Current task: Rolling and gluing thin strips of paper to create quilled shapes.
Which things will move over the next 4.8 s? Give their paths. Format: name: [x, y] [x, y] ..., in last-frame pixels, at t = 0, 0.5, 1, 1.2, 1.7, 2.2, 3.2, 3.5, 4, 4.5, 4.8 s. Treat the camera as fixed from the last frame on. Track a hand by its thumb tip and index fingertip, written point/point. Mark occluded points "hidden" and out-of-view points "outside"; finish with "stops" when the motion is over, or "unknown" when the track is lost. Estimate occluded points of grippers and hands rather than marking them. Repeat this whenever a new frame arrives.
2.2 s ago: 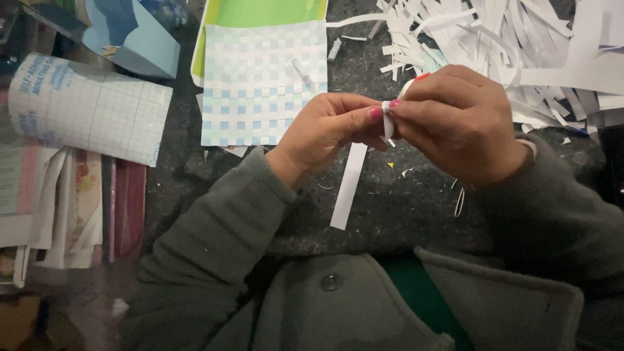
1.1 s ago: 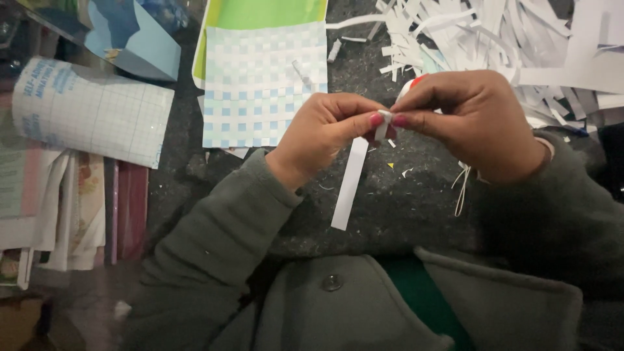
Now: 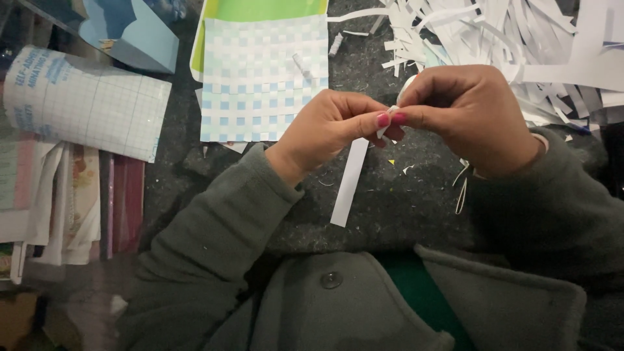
small folded white paper strip: [389, 117] [388, 110] [384, 109] [383, 109] [382, 105] [384, 110] [385, 116] [380, 107] [384, 107] [389, 104] [393, 105]
left hand: [383, 119]/[398, 122] [380, 112]/[394, 119] [372, 103]/[390, 109] [373, 102]/[390, 105] [373, 103]/[385, 110] [375, 103]/[389, 109] [376, 112]/[387, 118] [369, 100]/[379, 109] [370, 102]/[382, 106] [378, 110]/[389, 110] [381, 115]/[390, 111]
right hand: [403, 114]/[402, 111] [401, 110]/[402, 107] [391, 122]/[397, 107] [391, 127]/[392, 111] [400, 116]/[394, 105] [401, 113]/[397, 107] [400, 114]/[394, 111] [403, 115]/[399, 95] [391, 120]/[395, 107] [400, 113]/[407, 107] [402, 114]/[407, 109]

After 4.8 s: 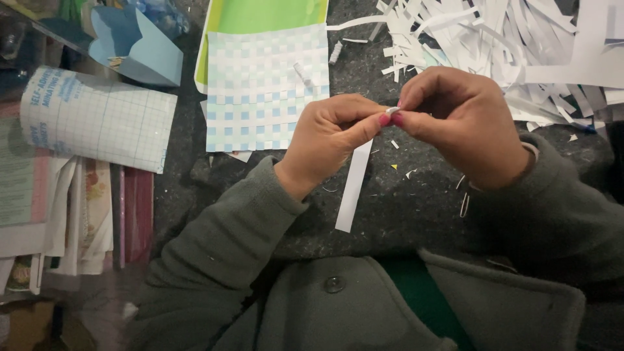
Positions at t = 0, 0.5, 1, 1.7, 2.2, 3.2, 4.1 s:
small folded white paper strip: [392, 111] [386, 112] [385, 117] [377, 107] [383, 109] [393, 119] [388, 129]
pink-handled scissors: hidden hidden hidden [470, 152] [480, 151] [437, 137] [431, 140]
left hand: [381, 121]/[390, 117] [379, 121]/[383, 125] [382, 122]/[384, 125] [374, 109]/[375, 118] [376, 111]/[379, 116] [381, 123]/[388, 124] [386, 140]/[386, 142]
right hand: [401, 121]/[406, 115] [396, 122]/[388, 113] [424, 92]/[418, 101] [487, 174]/[490, 159] [498, 172]/[501, 156] [457, 165]/[450, 131] [449, 169]/[446, 134]

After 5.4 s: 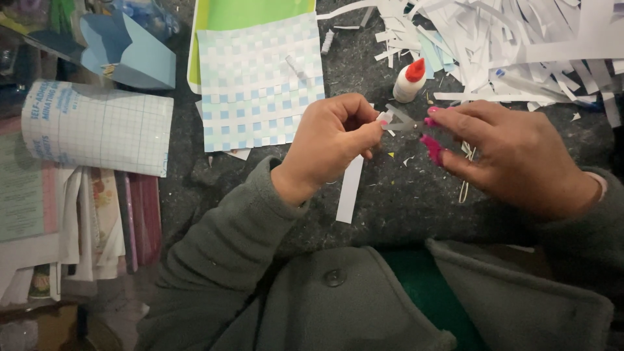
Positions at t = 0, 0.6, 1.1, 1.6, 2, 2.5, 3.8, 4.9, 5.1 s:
small folded white paper strip: [385, 117] [388, 122] [387, 123] [388, 123] [387, 118] [392, 121] [400, 127] [393, 119] [398, 123]
pink-handled scissors: [422, 130] [416, 131] [418, 127] [419, 126] [439, 121] [443, 137] stops
white glue bottle with red cap: [409, 81] [409, 81] [409, 81] [409, 81] [409, 81] [409, 81] [409, 81] [420, 82] [464, 66]
left hand: [383, 124]/[378, 133] [382, 133]/[383, 134] [383, 131]/[378, 138] [382, 131]/[381, 136] [384, 125]/[381, 131] [388, 130]/[386, 132] [394, 140]/[397, 123] [391, 135]/[393, 119] [388, 133]/[392, 119]
right hand: [441, 159]/[433, 116] [434, 164]/[424, 116] [435, 157]/[422, 116] [435, 155]/[423, 114] [457, 147]/[456, 109] [451, 144]/[455, 127] [420, 143]/[409, 124] [413, 104]/[428, 73] [456, 93]/[457, 48]

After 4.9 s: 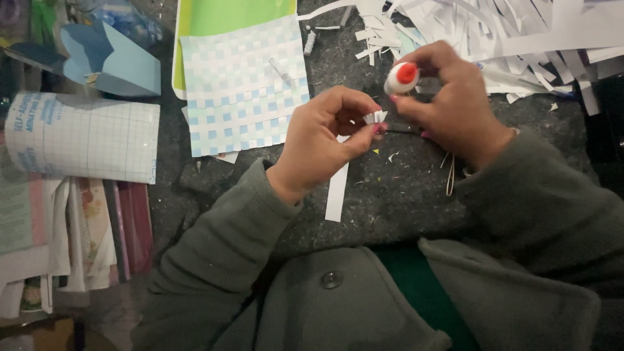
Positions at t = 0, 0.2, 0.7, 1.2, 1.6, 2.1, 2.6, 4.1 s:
small folded white paper strip: [375, 117] [380, 120] [378, 126] [377, 129] [377, 135] [378, 138] stops
white glue bottle with red cap: [402, 79] [439, 62] [481, 107] [470, 112] [463, 122] [458, 133] [454, 142] [445, 170]
left hand: [374, 133]/[376, 117] [372, 131]/[374, 117] [372, 137]/[377, 118] [370, 138]/[385, 119] [365, 142]/[380, 123] [364, 146]/[379, 128] [364, 146]/[379, 127] [369, 148]/[380, 134]
right hand: [397, 101]/[410, 70] [434, 89]/[432, 44] [464, 134]/[466, 82] [444, 138]/[445, 99] [444, 144]/[440, 106] [442, 159]/[435, 116] [440, 166]/[434, 121] [431, 194]/[439, 150]

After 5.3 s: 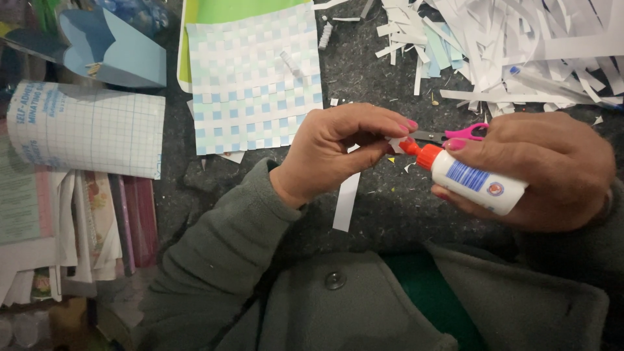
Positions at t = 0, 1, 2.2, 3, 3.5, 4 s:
small folded white paper strip: [396, 144] [397, 146] [393, 129] [396, 136] [397, 140] [398, 130]
white glue bottle with red cap: [471, 178] [480, 178] [455, 123] stops
left hand: [384, 150]/[395, 138] [382, 149]/[397, 133] [379, 138]/[397, 116] [386, 142]/[402, 127] [388, 148]/[406, 130] [393, 146]/[405, 103]
right hand: [459, 208]/[462, 159] [455, 192]/[472, 144] [419, 127]/[460, 66] [411, 145]/[424, 98] [407, 141]/[422, 98] [407, 133]/[426, 92]

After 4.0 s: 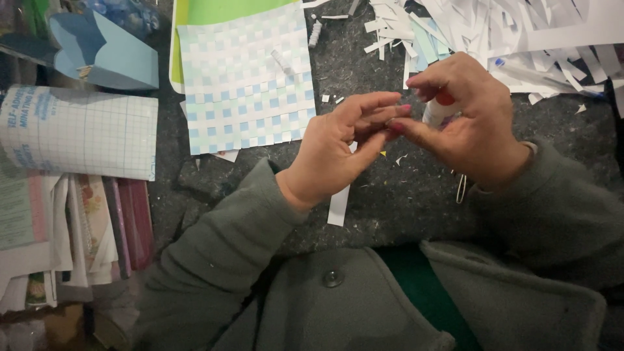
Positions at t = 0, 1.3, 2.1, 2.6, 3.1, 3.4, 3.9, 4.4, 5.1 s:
small folded white paper strip: [389, 124] [388, 121] [389, 116] [399, 130] [402, 141] [400, 142] [398, 132] [395, 121] [379, 106]
left hand: [385, 139]/[395, 96] [377, 133]/[392, 100] [378, 124]/[391, 109] [386, 132]/[400, 120] [388, 141]/[404, 128] [386, 143]/[397, 137] [386, 137]/[396, 136] [382, 124]/[389, 123] [366, 106]/[375, 109]
right hand: [398, 127]/[415, 86] [465, 117]/[467, 77] [405, 164]/[420, 111] [400, 154]/[409, 113] [405, 149]/[420, 135] [404, 156]/[415, 138] [400, 146]/[418, 131] [399, 141]/[418, 129] [469, 117]/[470, 114]

